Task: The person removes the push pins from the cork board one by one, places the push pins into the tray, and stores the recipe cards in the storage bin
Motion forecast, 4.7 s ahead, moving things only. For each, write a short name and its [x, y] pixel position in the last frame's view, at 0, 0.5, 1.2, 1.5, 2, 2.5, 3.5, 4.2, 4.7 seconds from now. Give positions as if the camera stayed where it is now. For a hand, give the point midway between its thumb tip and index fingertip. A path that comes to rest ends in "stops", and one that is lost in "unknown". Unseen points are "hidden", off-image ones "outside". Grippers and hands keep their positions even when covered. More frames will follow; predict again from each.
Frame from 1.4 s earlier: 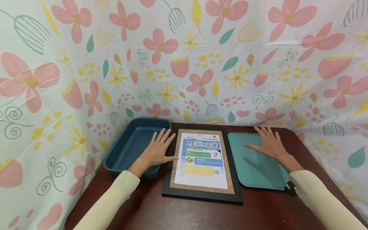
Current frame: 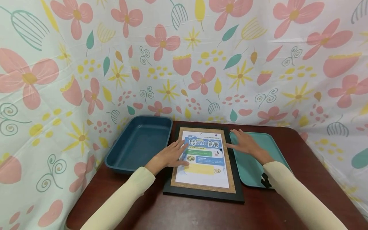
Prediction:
right hand: [235, 138] [229, 137] [223, 141] [222, 139] [220, 136] [217, 134] [210, 135] stops

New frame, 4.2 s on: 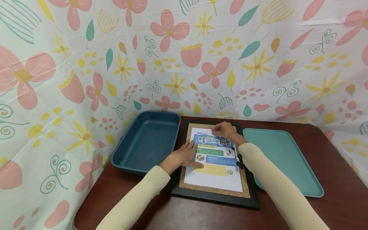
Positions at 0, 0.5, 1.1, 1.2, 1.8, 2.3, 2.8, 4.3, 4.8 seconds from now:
white push pin: [212, 130] [212, 130] [212, 131] [212, 131] [214, 130] [216, 130] [224, 129] [247, 131] [249, 133]
right hand: [218, 132] [219, 132] [218, 132] [219, 133] [221, 133] [223, 132] [231, 130] [255, 133] [256, 134]

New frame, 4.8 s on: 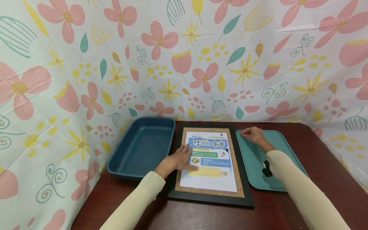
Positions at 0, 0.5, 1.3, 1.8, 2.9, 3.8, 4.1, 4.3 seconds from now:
right hand: [248, 134] [248, 134] [241, 133] [236, 133] [228, 135] stops

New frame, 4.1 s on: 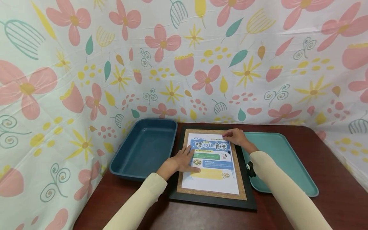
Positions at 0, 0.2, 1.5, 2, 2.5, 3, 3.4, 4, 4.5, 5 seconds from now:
purple push pin: [223, 137] [223, 136] [224, 138] [224, 137] [230, 136] [238, 135] [242, 137] [243, 139] stops
right hand: [229, 137] [229, 137] [230, 139] [230, 138] [236, 137] [244, 136] [249, 137] [250, 140] stops

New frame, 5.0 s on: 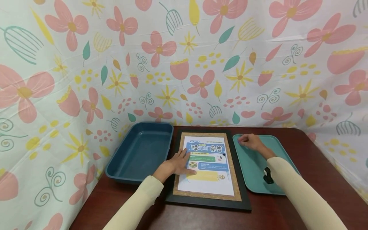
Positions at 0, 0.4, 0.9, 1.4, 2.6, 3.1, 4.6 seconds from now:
right hand: [246, 142] [246, 143] [246, 143] [243, 145] [237, 149] [235, 153] [231, 155]

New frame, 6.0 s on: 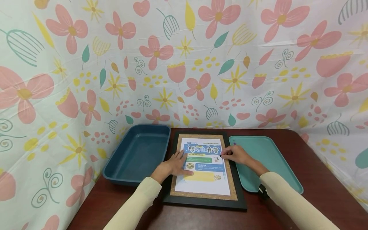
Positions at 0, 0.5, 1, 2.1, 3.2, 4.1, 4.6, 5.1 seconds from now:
black push pin: [221, 156] [221, 156] [221, 155] [221, 155] [222, 157] [224, 154] [231, 149] [236, 148]
right hand: [227, 156] [227, 156] [227, 156] [228, 155] [228, 158] [230, 154] [237, 150] [242, 148]

